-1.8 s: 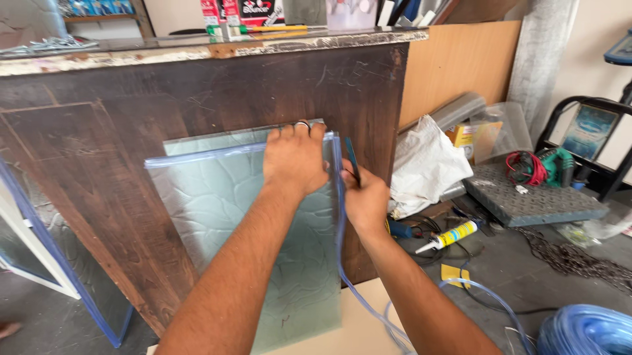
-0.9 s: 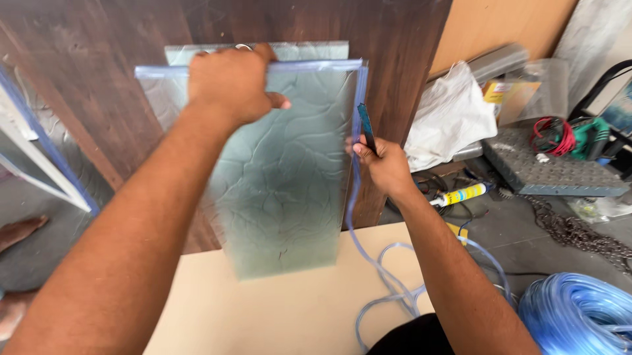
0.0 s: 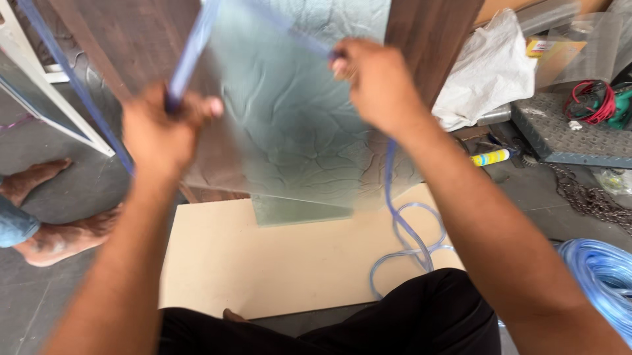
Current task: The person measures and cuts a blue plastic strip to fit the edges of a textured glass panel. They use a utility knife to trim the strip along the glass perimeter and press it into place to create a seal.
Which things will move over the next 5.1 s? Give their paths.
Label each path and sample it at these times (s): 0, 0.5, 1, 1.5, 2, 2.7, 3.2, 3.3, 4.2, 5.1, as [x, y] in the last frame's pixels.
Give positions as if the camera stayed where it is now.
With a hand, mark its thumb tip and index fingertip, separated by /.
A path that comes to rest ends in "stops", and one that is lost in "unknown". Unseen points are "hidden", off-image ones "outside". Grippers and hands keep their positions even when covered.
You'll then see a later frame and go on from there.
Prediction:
textured glass panel: [281, 118] [318, 194] [295, 205] [293, 199] [305, 199] [285, 205] [297, 203] [292, 204] [272, 208] [276, 216]
blue plastic edge strip: [311, 44] [223, 173] [282, 205] [278, 215] [211, 187] [251, 175] [283, 170] [284, 164] [279, 174] [310, 162]
blue and black knife blade: [337, 55] [229, 176] [190, 197] [190, 183] [250, 200] [261, 162] [313, 156] [307, 148] [316, 165] [333, 154]
left hand: [222, 104]/[192, 110] [207, 216]/[199, 216] [191, 229]/[178, 229] [192, 210]/[177, 190] [201, 204]/[185, 185] [245, 200]/[231, 174] [262, 198]/[247, 175] [277, 195]/[262, 171] [242, 198]/[236, 183] [293, 194]/[279, 169]
right hand: [338, 66]/[336, 58] [257, 171]/[257, 167] [226, 194]/[225, 188] [223, 186]/[213, 172] [238, 206]/[253, 201] [259, 171]/[271, 173] [309, 163]/[312, 166] [303, 155]/[308, 157] [308, 171]/[312, 169] [334, 161]/[337, 161]

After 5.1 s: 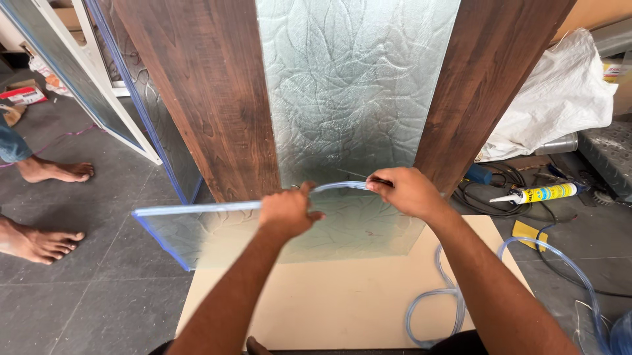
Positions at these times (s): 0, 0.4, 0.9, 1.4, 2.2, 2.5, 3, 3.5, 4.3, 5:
textured glass panel: [301, 242] [293, 240] [281, 228] [277, 224] [292, 228] [302, 225] [315, 227] [297, 230] [312, 233] [312, 233]
blue plastic edge strip: [341, 184] [340, 192] [359, 192] [370, 191] [399, 189] [412, 189] [436, 188] [434, 189] [462, 192] [459, 193]
blue and black knife blade: [367, 177] [380, 178] [389, 190] [402, 186] [432, 181] [437, 179] [444, 179] [447, 185] [451, 191] [443, 189]
left hand: [321, 219]/[307, 191] [313, 218]/[309, 193] [344, 213]/[333, 189] [344, 211]/[342, 179] [378, 211]/[363, 199] [390, 203]/[380, 182] [420, 201]/[420, 168] [418, 211]/[420, 186] [437, 194]/[434, 187] [435, 194]/[433, 189]
right hand: [368, 185]/[371, 185] [367, 182]/[372, 179] [380, 195]/[383, 191] [393, 191]/[396, 191] [431, 188]/[434, 179] [451, 191]/[447, 180] [459, 189]/[452, 172] [453, 192]/[450, 181] [454, 206]/[456, 198] [446, 210]/[449, 208]

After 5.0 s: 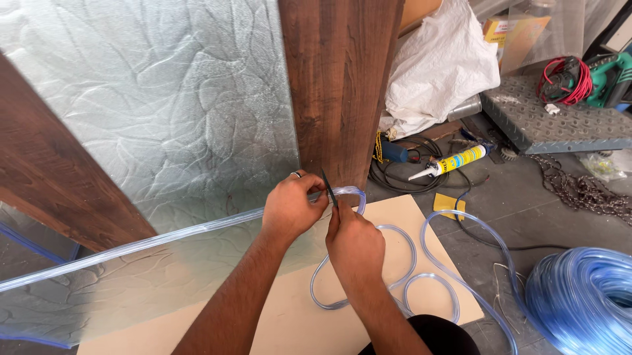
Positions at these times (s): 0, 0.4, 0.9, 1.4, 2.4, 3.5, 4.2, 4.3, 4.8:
textured glass panel: [173, 276] [167, 275] [156, 283] [151, 290] [158, 286] [159, 286] [160, 290] [155, 288] [155, 286]
blue and black knife blade: [330, 189] [329, 188] [333, 191] [332, 194] [339, 174] [327, 190] [328, 192] [331, 198] [334, 202]
right hand: [335, 214]/[340, 209] [336, 210]/[343, 216] [337, 213]/[346, 218] [339, 214]/[348, 216] [346, 195]/[355, 187] [335, 213]/[339, 207] [333, 214]/[338, 204] [336, 220]/[342, 209] [340, 224]/[347, 217]

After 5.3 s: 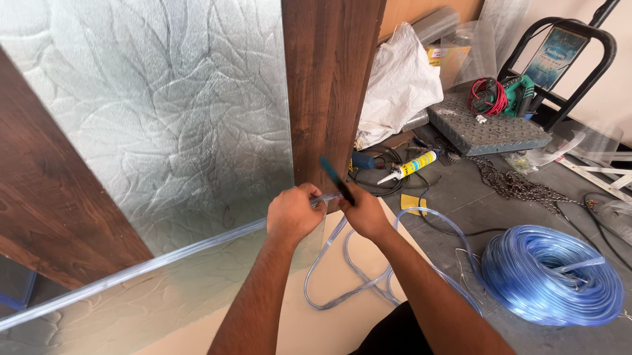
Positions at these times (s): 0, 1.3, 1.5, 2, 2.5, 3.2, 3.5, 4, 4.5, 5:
blue plastic edge strip: [328, 197] [340, 193] [341, 194] [339, 193] [330, 197] [343, 196] [318, 200] [337, 198] [325, 198] [325, 198]
blue and black knife blade: [337, 181] [325, 191] [327, 194] [326, 193] [338, 178] [330, 196] [324, 189] [325, 195] [332, 187] [330, 183]
right hand: [340, 199]/[344, 191] [334, 211]/[339, 210] [335, 216]/[341, 211] [332, 213]/[339, 212] [342, 200]/[343, 189] [339, 218]/[342, 210] [333, 205]/[337, 201] [336, 214]/[340, 207] [339, 210]/[342, 205] [334, 198]/[337, 194]

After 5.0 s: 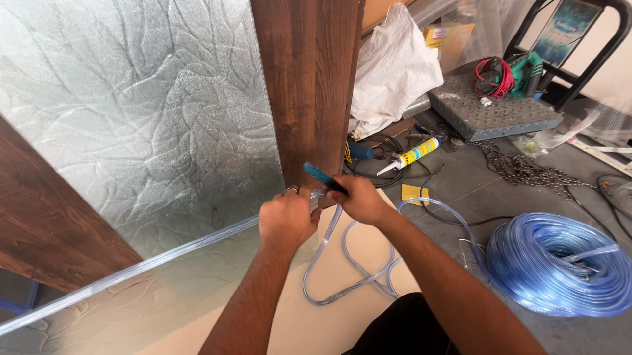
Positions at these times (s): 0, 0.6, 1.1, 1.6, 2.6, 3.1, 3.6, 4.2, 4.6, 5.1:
textured glass panel: [176, 294] [188, 288] [182, 285] [179, 288] [193, 291] [167, 265] [100, 150] [146, 224] [21, 275] [48, 263]
blue plastic edge strip: [319, 194] [319, 200] [316, 194] [315, 198] [297, 200] [311, 139] outside outside outside outside
blue and black knife blade: [325, 178] [333, 204] [329, 194] [326, 189] [323, 201] [346, 139] hidden outside outside outside
left hand: [316, 213]/[303, 195] [317, 212]/[307, 194] [309, 213]/[302, 197] [303, 211]/[301, 197] [118, 297]/[93, 288] [65, 285]/[25, 278] [51, 246]/[33, 256] [129, 267]/[112, 264] [21, 253]/outside outside
right hand: [329, 195]/[332, 190] [326, 212]/[326, 207] [324, 203]/[322, 192] [320, 205]/[318, 202] [316, 213]/[314, 214] [333, 162]/[331, 161] unknown

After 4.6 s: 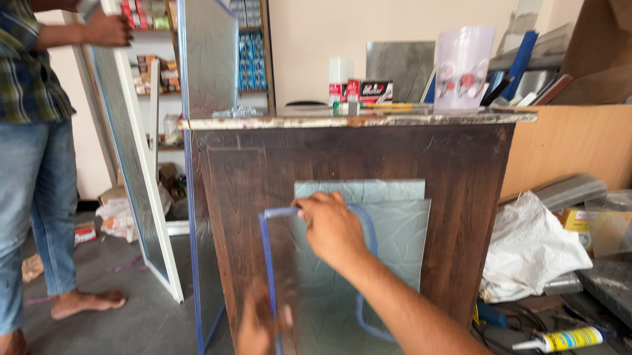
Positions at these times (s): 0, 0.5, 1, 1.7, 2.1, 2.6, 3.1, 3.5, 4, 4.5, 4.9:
textured glass panel: [341, 301] [336, 301] [341, 297] [340, 299] [339, 296] [344, 304] [349, 300] [356, 306] [353, 308] [353, 306] [344, 304]
blue plastic edge strip: [281, 212] [313, 201] [321, 195] [353, 192] [366, 189] [386, 191] [408, 200] [418, 207] [416, 200] [429, 206] [407, 202]
blue and black knife blade: [298, 203] [331, 181] [322, 174] [385, 165] [385, 166] [388, 172] [426, 174] [438, 189] [435, 193] [492, 186] [408, 191]
left hand: [285, 298]/[259, 274] [299, 223]/[277, 201] [316, 226]/[307, 197] [321, 228]/[301, 211] [354, 221]/[331, 196] [400, 222]/[366, 212] [394, 218]/[367, 207] [408, 225]/[385, 204] [414, 226]/[385, 210] [418, 223]/[406, 198] [404, 203]/[400, 198]
right hand: [305, 214]/[296, 203] [335, 190]/[332, 190] [333, 191]/[334, 192] [395, 180]/[405, 190] [392, 181]/[388, 177] [393, 187]/[389, 181] [433, 190]/[428, 190] [439, 209]/[427, 222] [433, 204]/[427, 199] [472, 200]/[455, 199] [416, 184]/[412, 184]

